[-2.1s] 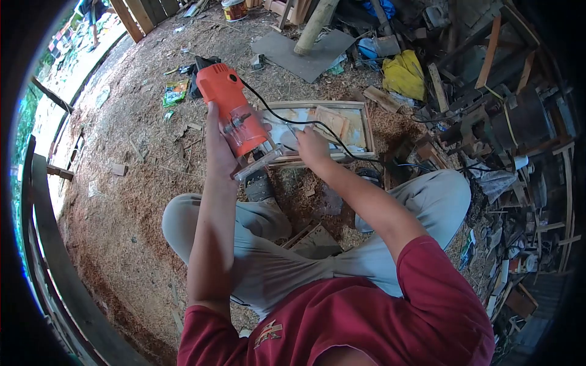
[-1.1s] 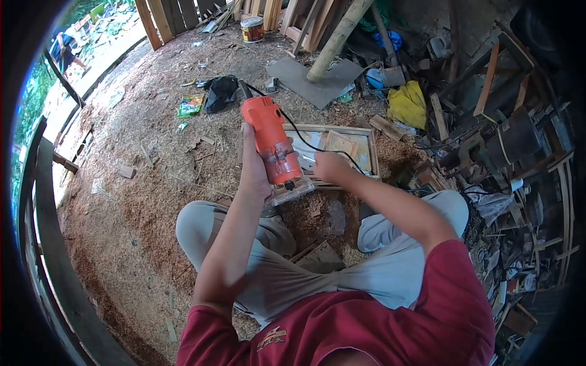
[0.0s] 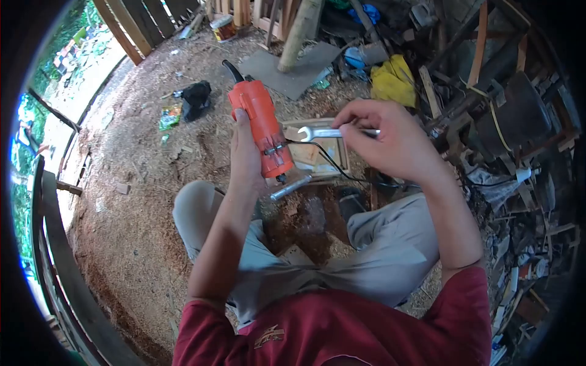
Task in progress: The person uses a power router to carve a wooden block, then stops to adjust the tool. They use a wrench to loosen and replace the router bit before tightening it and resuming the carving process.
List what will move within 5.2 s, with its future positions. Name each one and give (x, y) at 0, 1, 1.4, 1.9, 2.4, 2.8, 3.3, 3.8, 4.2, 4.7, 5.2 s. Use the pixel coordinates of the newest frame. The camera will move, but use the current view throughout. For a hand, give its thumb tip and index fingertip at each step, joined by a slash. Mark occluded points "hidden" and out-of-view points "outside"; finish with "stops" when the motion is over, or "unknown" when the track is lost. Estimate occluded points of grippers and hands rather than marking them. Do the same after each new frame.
orange power router: (263, 131) (281, 133) (279, 140) (276, 148) (280, 151) (265, 148) (268, 148) (275, 151) (275, 153) (264, 147) (260, 142)
silver open-end wrench: (335, 133) (313, 146) (302, 157) (297, 169) (298, 180) (290, 192) (301, 188) (296, 183) (290, 180) (287, 192) (290, 204)
left hand: (237, 110)/(266, 112) (265, 108)/(287, 117) (271, 119)/(282, 124) (265, 127)/(280, 130) (267, 129)/(283, 129) (240, 122)/(274, 128) (245, 122)/(274, 123) (257, 126)/(282, 126) (258, 129)/(282, 127) (241, 121)/(273, 124) (230, 119)/(266, 121)
right hand: (342, 131)/(339, 128) (320, 141)/(324, 143) (313, 151)/(319, 151) (303, 161)/(313, 158) (307, 178)/(314, 178) (295, 219)/(299, 194) (319, 197)/(316, 187) (309, 182)/(311, 178) (301, 171)/(305, 171) (297, 215)/(296, 190) (301, 224)/(302, 204)

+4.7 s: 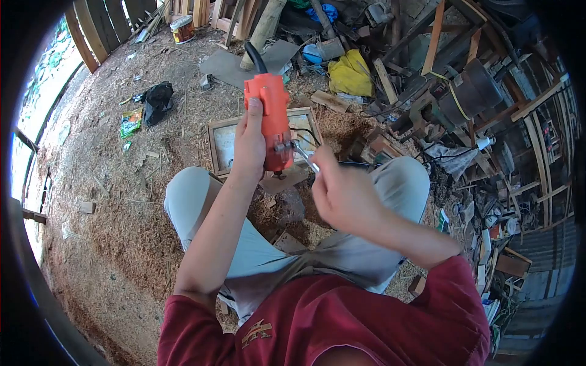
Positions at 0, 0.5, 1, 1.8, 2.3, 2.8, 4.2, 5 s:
silver open-end wrench: (309, 159) (314, 168) (322, 146) (310, 146) (317, 153) (327, 142) (315, 152) (299, 140)
left hand: (253, 98)/(276, 104) (239, 97)/(268, 102) (265, 98)/(284, 102) (250, 91)/(273, 96) (241, 90)/(269, 93) (266, 93)/(283, 99) (260, 93)/(280, 99) (237, 96)/(266, 99)
right hand: (319, 181)/(316, 157) (326, 187)/(324, 168) (335, 147)/(328, 146) (319, 159)/(316, 140) (327, 177)/(326, 154) (341, 144)/(336, 140) (325, 168)/(325, 148) (310, 167)/(312, 150)

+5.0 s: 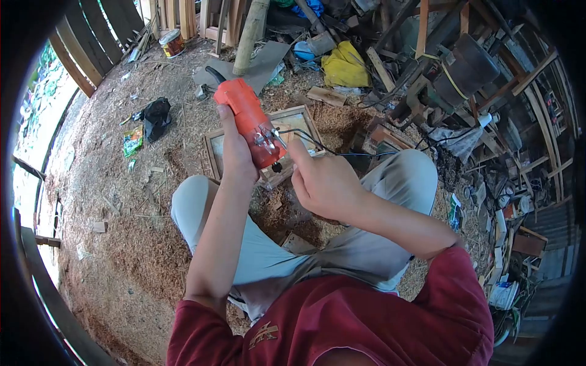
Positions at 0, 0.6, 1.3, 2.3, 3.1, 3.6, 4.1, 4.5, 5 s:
orange power router: (250, 124) (250, 123) (262, 125) (266, 130) (255, 121) (261, 124) (252, 126) (233, 125) (197, 130)
silver open-end wrench: (283, 143) (289, 154) (312, 149) (300, 154) (301, 138) (300, 140) (288, 151) (290, 126) (279, 170)
left hand: (220, 107)/(251, 105) (217, 106)/(250, 100) (238, 102)/(263, 103) (248, 105)/(263, 106) (223, 102)/(254, 101) (241, 101)/(264, 104) (228, 105)/(252, 106) (201, 109)/(229, 105) (161, 122)/(183, 109)
right hand: (298, 169)/(297, 152) (300, 177)/(295, 155) (327, 155)/(322, 151) (309, 158)/(306, 146) (317, 145)/(311, 136) (314, 139)/(314, 142) (298, 162)/(296, 147) (305, 144)/(303, 128) (289, 171)/(286, 172)

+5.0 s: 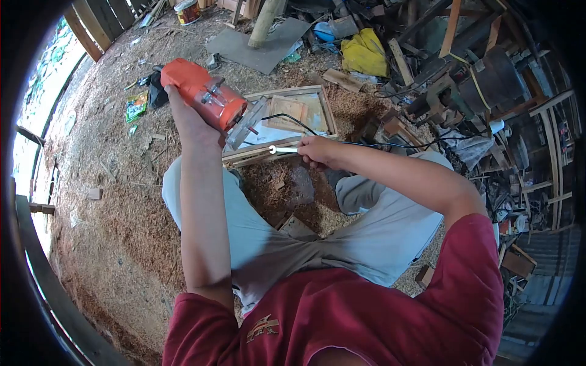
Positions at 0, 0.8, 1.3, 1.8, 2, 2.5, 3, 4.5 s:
orange power router: (207, 97) (223, 102) (245, 103) (259, 100) (262, 102) (262, 100) (263, 100) (248, 94)
left hand: (167, 85)/(194, 73) (188, 83)/(219, 79) (203, 80)/(244, 79) (237, 73)/(257, 80) (242, 73)/(259, 81) (243, 69)/(258, 76) (244, 68)/(260, 74) (238, 64)/(248, 69)
right hand: (299, 152)/(296, 152) (291, 107)/(286, 105) (284, 170)/(305, 112) (279, 166)/(313, 111) (280, 164)/(313, 112) (283, 161)/(312, 118) (281, 163)/(312, 121) (309, 145)/(333, 107)

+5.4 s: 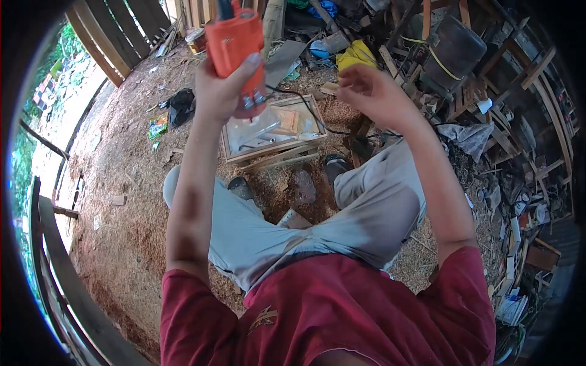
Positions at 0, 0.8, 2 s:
orange power router: (239, 64) (240, 77) (223, 75)
carved wooden block: (285, 120) (289, 119) (275, 111)
left hand: (253, 57)/(247, 48) (245, 66)/(242, 65) (212, 57)/(223, 62)
right hand: (338, 95)/(342, 80) (290, 133)/(296, 101) (281, 115)/(278, 85)

